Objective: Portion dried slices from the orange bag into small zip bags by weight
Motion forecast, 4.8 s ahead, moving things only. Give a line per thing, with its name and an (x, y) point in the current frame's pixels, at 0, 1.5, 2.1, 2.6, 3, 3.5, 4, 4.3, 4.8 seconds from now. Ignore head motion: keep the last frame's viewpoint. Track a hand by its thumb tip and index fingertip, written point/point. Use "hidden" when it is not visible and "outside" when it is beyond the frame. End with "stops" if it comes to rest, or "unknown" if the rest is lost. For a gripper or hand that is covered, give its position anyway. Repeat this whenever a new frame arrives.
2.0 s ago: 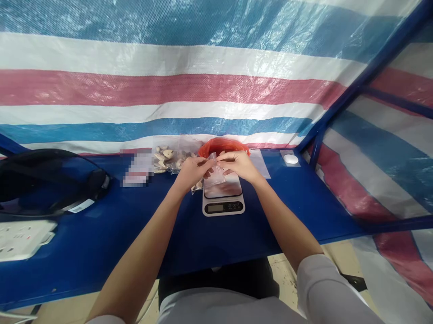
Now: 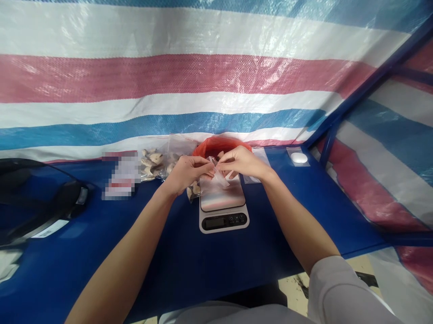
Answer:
small clear zip bag: (210, 180) (209, 177) (212, 172) (211, 171) (210, 172) (210, 171) (206, 172) (206, 170) (206, 155)
left hand: (219, 165)/(216, 171) (202, 167)/(197, 168) (223, 183)/(216, 149) (217, 182)/(213, 152) (218, 177)/(217, 156) (216, 178)/(215, 156) (214, 174)/(211, 162) (213, 174)/(210, 160) (204, 171)/(199, 165)
right hand: (216, 169)/(216, 173) (222, 168)/(224, 170) (219, 166)/(221, 170) (221, 164)/(223, 168) (215, 163)/(212, 167) (213, 168)/(213, 175) (213, 165)/(215, 168) (210, 160)/(211, 166) (220, 148)/(217, 149)

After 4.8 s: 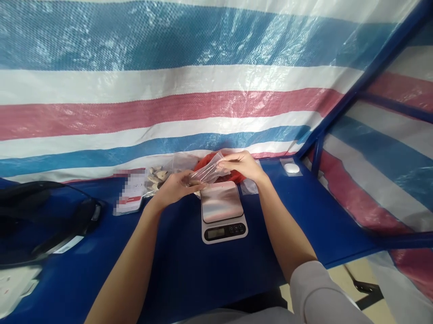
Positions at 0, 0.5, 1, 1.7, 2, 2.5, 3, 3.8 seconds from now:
small clear zip bag: (207, 172) (211, 163) (214, 161) (207, 161) stops
left hand: (206, 186)/(201, 180) (204, 172)/(200, 166) (205, 161)/(199, 161) (197, 159)/(194, 159) (194, 153)/(196, 156) (199, 155)/(199, 157) (193, 153)/(194, 155) (196, 152)/(196, 154)
right hand: (219, 166)/(217, 166) (229, 146)/(227, 148) (229, 152)/(229, 160) (222, 154)/(220, 156) (222, 158)/(219, 160) (222, 161)/(219, 165) stops

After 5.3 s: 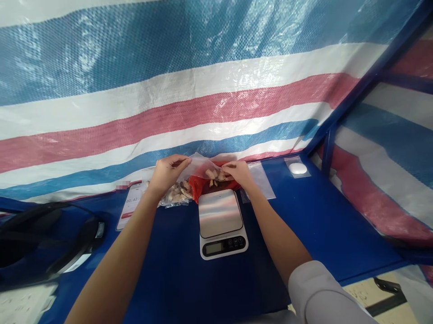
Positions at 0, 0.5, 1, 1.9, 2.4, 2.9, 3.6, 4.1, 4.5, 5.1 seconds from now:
small clear zip bag: (202, 167) (202, 165) (197, 164) (201, 186) (204, 201) (213, 212) (249, 195) (266, 184) (262, 180) (258, 179)
left hand: (191, 160)/(191, 162) (194, 158)/(193, 162) (191, 154)/(192, 157) (179, 183)/(184, 186) (185, 202)/(187, 203) (195, 204)/(198, 200) (244, 194)/(244, 195) (252, 194)/(253, 194) (265, 202)/(265, 198) (266, 207)/(262, 200)
right hand: (221, 168)/(220, 169) (219, 169)/(218, 172) (215, 169)/(215, 171) (223, 181)/(222, 178) (222, 195)/(223, 190) (229, 199)/(228, 192) (262, 182)/(258, 178) (275, 167)/(275, 164) (263, 162)/(265, 160) (260, 163)/(258, 160)

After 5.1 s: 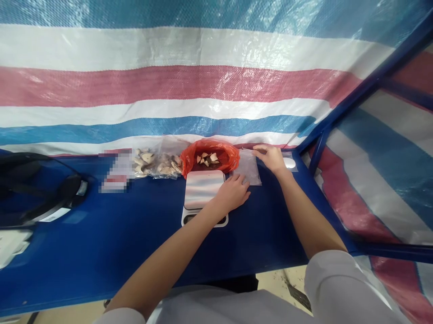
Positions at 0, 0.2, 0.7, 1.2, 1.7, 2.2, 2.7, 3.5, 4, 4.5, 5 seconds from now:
left hand: (249, 192)/(247, 185) (249, 191)/(247, 185) (249, 192)/(246, 184) (242, 186)/(241, 180) (183, 186)/(187, 176) (180, 196)/(182, 182) (180, 196)/(181, 182) (173, 176)/(178, 165) (171, 174)/(182, 163) (172, 172)/(182, 164) (166, 168)/(171, 158)
right hand: (252, 152)/(251, 148) (249, 156)/(245, 152) (240, 165)/(235, 163) (245, 162)/(239, 158) (231, 189)/(226, 185) (230, 192)/(226, 182) (230, 192)/(227, 181) (231, 185)/(228, 179) stops

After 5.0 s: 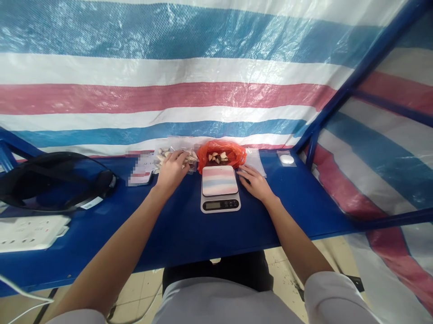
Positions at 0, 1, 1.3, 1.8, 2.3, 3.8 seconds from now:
small clear zip bag: (185, 157) (202, 164) (207, 168) (211, 174) (207, 172) (209, 171)
left hand: (186, 162)/(189, 154) (197, 168)/(194, 168) (199, 170)/(194, 169) (202, 172)/(202, 168) (212, 156)/(212, 165) (218, 157)/(214, 164)
right hand: (241, 178)/(235, 174) (222, 161)/(222, 155) (224, 162)/(224, 160) (218, 166)/(218, 164) (214, 159)/(211, 157) (217, 163)/(217, 167)

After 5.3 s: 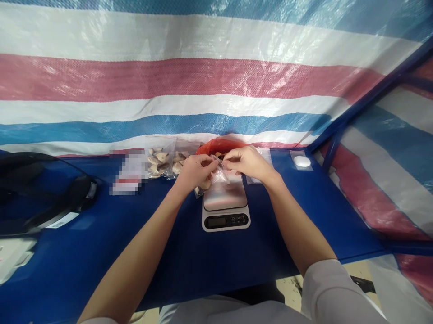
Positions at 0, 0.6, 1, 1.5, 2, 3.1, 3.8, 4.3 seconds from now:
small clear zip bag: (212, 176) (211, 179) (213, 172) (214, 171) (215, 169) (209, 163) (211, 145) (217, 139)
left hand: (221, 162)/(215, 172) (207, 167)/(201, 170) (223, 174)/(220, 155) (222, 177)/(219, 149) (225, 176)/(221, 153) (207, 168)/(200, 162) (206, 147)/(200, 137) (212, 136)/(208, 124)
right hand: (226, 166)/(224, 170) (230, 169)/(232, 172) (230, 167)/(229, 170) (228, 164)/(227, 168) (222, 158)/(223, 165) (230, 157)/(227, 157) (229, 136)/(228, 137) (230, 140)/(229, 142)

